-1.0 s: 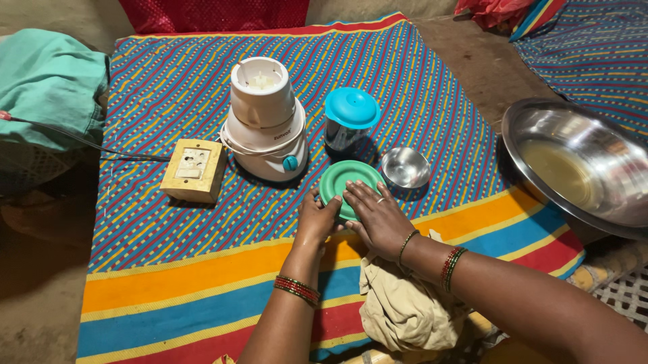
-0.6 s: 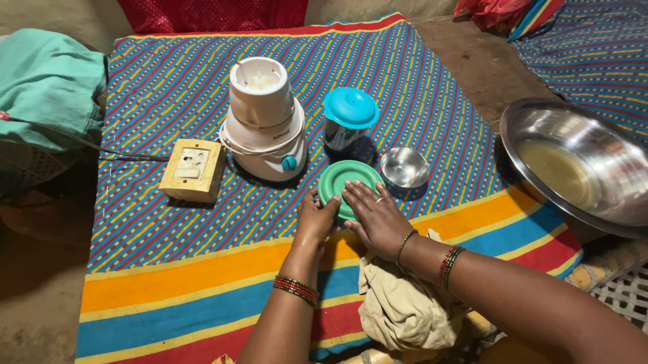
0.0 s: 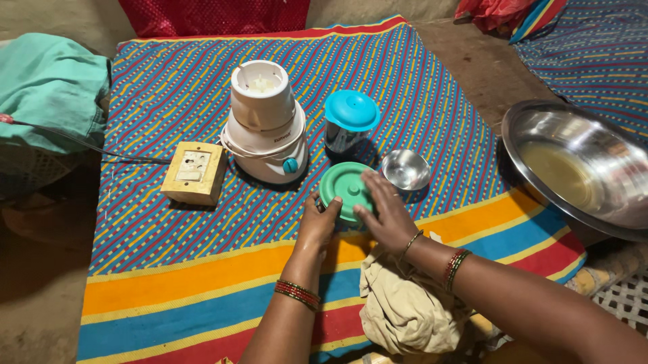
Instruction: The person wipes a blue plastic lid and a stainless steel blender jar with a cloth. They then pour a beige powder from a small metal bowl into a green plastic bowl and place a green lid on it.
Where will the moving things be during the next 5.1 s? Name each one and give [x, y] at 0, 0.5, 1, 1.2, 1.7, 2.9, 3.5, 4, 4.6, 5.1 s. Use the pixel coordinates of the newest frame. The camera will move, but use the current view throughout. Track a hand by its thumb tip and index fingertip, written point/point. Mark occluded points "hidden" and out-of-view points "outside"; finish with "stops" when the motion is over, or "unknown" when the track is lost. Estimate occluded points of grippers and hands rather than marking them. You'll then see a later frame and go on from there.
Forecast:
green plastic bowl with green lid: [350, 192] [351, 188] [358, 178] [372, 165] [415, 114] [393, 121] [396, 122] [385, 129] stops
left hand: [339, 197]/[324, 191] [338, 196]/[316, 182] [343, 196]/[322, 177] [345, 193]/[324, 174] [343, 193]/[327, 179] [340, 191]/[327, 178] [343, 188]/[326, 170] [356, 157]/[346, 112] [360, 134]/[347, 113] [333, 124]/[332, 119]
right hand: [356, 208]/[365, 175] [377, 183]/[379, 182] [388, 172]/[388, 175] [406, 157]/[403, 165] [445, 118]/[444, 123] [420, 129]/[423, 138] [418, 128]/[423, 133] [369, 124]/[380, 85] [366, 120]/[377, 103] [367, 123]/[371, 121]

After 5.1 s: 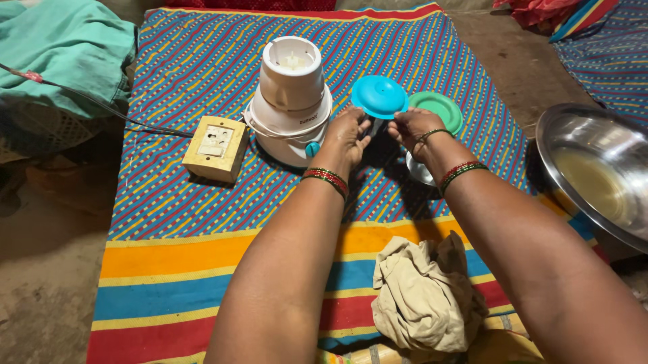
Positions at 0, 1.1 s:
steel blender jar with blue lid: [378, 109] [364, 132]
left hand: [362, 110]/[361, 105] [349, 127]/[338, 116]
right hand: [397, 112]/[402, 110] [387, 137]/[386, 119]

